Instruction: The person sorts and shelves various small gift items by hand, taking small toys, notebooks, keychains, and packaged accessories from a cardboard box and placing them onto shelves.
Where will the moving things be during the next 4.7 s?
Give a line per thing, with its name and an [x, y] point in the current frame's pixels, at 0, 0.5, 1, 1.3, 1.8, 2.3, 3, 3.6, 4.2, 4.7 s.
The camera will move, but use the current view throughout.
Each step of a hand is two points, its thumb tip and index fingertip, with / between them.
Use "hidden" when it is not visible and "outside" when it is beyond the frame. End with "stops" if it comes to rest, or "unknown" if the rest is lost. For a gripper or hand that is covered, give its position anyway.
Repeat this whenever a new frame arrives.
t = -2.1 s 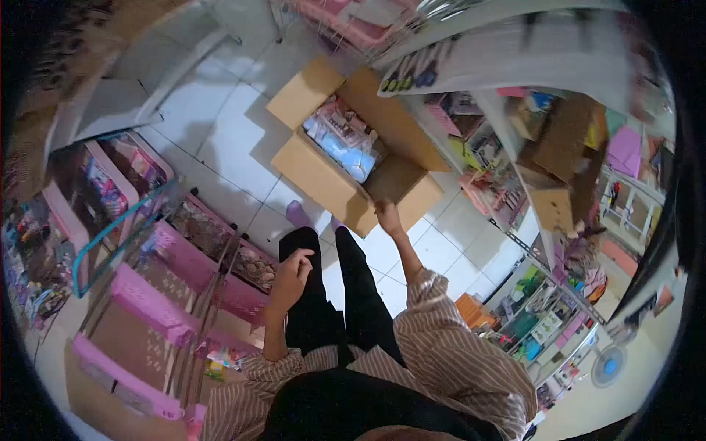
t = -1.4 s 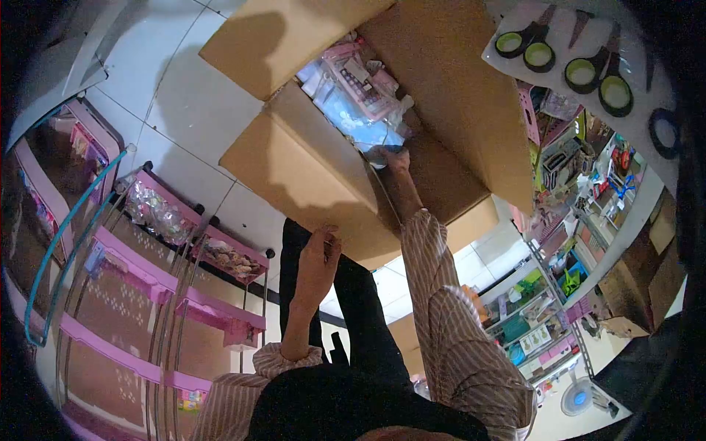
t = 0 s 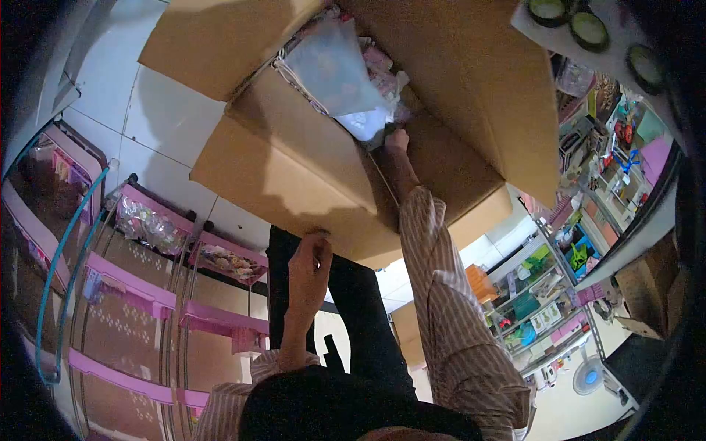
blue-topped packet of colorful accessories: hidden hidden [395, 139] [462, 329] hidden hidden hidden hidden hidden hidden
purple-topped white accessory packet: hidden hidden [395, 140] [453, 347] hidden hidden hidden hidden hidden hidden
left hand: [329, 246]/[326, 239] [327, 242]/[325, 235] [330, 277]/[325, 267] outside unknown
right hand: [390, 130]/[392, 129] [392, 120]/[406, 103] [414, 181]/[416, 178] [473, 365]/[469, 340] unknown

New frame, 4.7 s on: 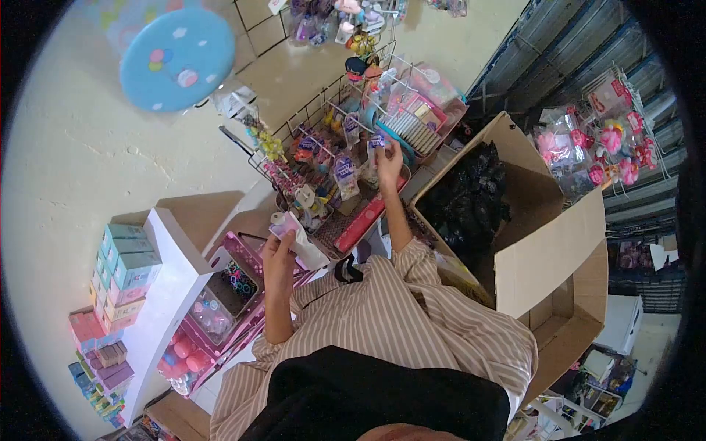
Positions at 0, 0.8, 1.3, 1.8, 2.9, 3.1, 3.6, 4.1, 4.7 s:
blue-topped packet of colorful accessories: [376, 152] [377, 149] [358, 135] [347, 127] [349, 128] [349, 128] [349, 128] [349, 128] hidden
purple-topped white accessory packet: [299, 241] [305, 215] [301, 213] [303, 213] [347, 199] [329, 186] [374, 151] [366, 147] [350, 136]
left hand: [289, 231]/[291, 223] [294, 205]/[295, 199] [292, 203]/[292, 196] [294, 204]/[294, 198] [325, 190]/[327, 188] [317, 187]/[316, 187] [328, 210]/[329, 206] [324, 207]/[325, 204] [320, 232]/[321, 228]
right hand: [378, 147]/[383, 139] [378, 145]/[382, 139] [358, 132]/[363, 124] [357, 127]/[368, 123] [335, 181]/[329, 194] [339, 171]/[330, 171] [383, 135]/[376, 138] [374, 133]/[371, 137] [381, 155]/[388, 151]

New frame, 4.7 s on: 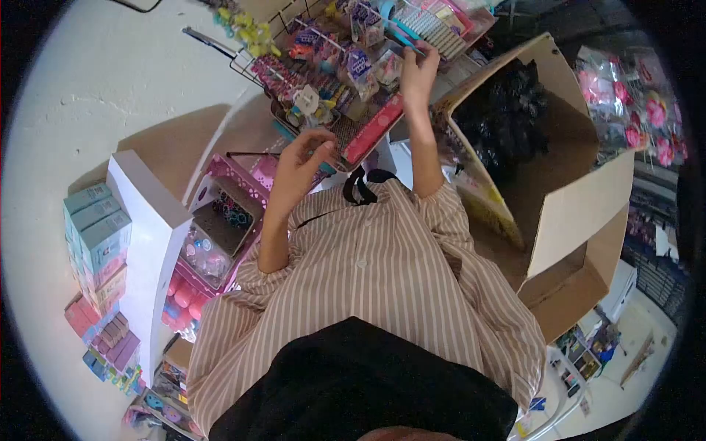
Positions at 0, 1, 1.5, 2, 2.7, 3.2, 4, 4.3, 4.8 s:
turquoise bead charm with white tag: hidden hidden hidden hidden hidden [365, 316] [353, 313] stops
left hand: [329, 146]/[330, 140] [376, 335]/[377, 329] [355, 349]/[356, 347] [349, 325]/[349, 324] [347, 316]/[345, 317] [350, 320]/[348, 321] [353, 309]/[352, 313] stops
right hand: [407, 49]/[416, 46] [397, 381]/[397, 377] [328, 363]/[328, 360] [349, 328]/[347, 326] [352, 290]/[351, 291] [366, 315]/[362, 315] [379, 296]/[385, 298] [366, 299]/[371, 300] [383, 296]/[388, 297]

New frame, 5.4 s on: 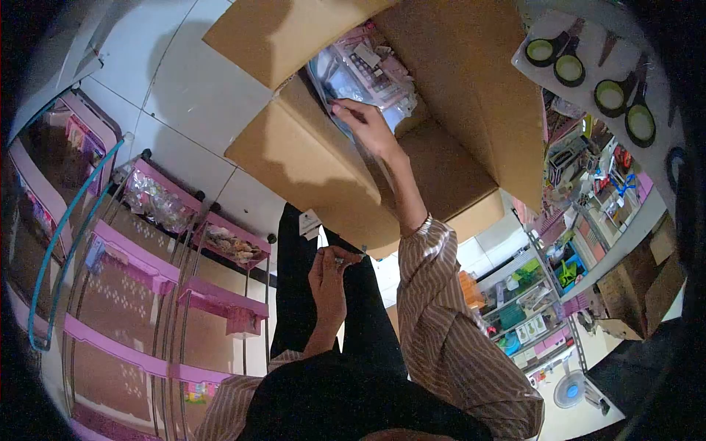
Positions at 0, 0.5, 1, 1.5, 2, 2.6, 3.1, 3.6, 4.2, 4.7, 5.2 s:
light blue patterned plastic pouch: [329, 101] [345, 90] [366, 78] stops
turquoise bead charm with white tag: [336, 251] [338, 252] [338, 249] [346, 246] [349, 250] [363, 405] hidden hidden hidden hidden hidden
left hand: [328, 251]/[344, 257] [330, 251]/[344, 256] [329, 247]/[343, 252] [338, 247]/[353, 251] [338, 251]/[355, 257] [357, 405]/[376, 394] unknown
right hand: [336, 110]/[335, 103] [363, 99]/[357, 96] [403, 95]/[405, 88] [401, 101]/[404, 89] [408, 112]/[409, 97] [466, 390]/[468, 388] unknown

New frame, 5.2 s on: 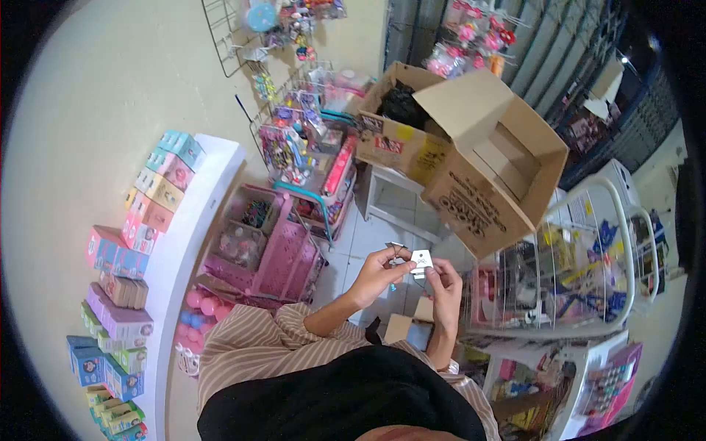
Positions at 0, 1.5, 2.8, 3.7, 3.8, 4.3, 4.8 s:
turquoise bead charm with white tag: [393, 267] [293, 136] [303, 114] [309, 140] stops
pink bead charm with white tag: [420, 271] [276, 58] [298, 98] [279, 57] [279, 57] [279, 57] [273, 59]
left hand: [413, 266]/[414, 263] [281, 129]/[295, 127] [305, 111]/[313, 112] [305, 134]/[309, 133] [304, 134]/[309, 134] stops
right hand: [430, 268]/[430, 262] [281, 50]/[279, 53] [301, 87]/[296, 83] [282, 50]/[280, 46] [281, 49]/[279, 45] [282, 48]/[280, 45] [275, 51]/[273, 48]

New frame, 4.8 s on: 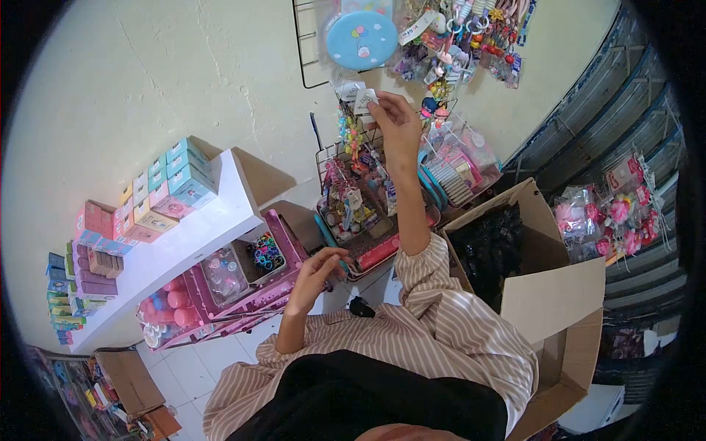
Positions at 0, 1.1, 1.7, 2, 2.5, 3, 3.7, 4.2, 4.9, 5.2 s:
turquoise bead charm with white tag: [342, 265] [324, 270] [322, 279] [320, 280] [317, 288] [299, 314] [351, 257] [362, 250] [362, 258] [360, 261]
pink bead charm with white tag: [364, 114] [339, 82] [331, 85] [339, 102] stops
left hand: [337, 257]/[346, 254] [315, 263]/[324, 258] [312, 268]/[321, 263] [311, 270]/[320, 265] [313, 275]/[324, 273] [302, 302]/[314, 302] [348, 244]/[357, 244] [354, 238]/[362, 237] [350, 252]/[357, 252] [346, 255]/[354, 254]
right hand: [372, 104]/[374, 95] [333, 81]/[349, 71] [333, 85]/[350, 76] [340, 101]/[359, 92] [371, 232]/[377, 226] [438, 140]/[445, 133] [437, 65]/[445, 63] [442, 86]/[457, 80] [381, 181]/[394, 173] [377, 178]/[391, 169]

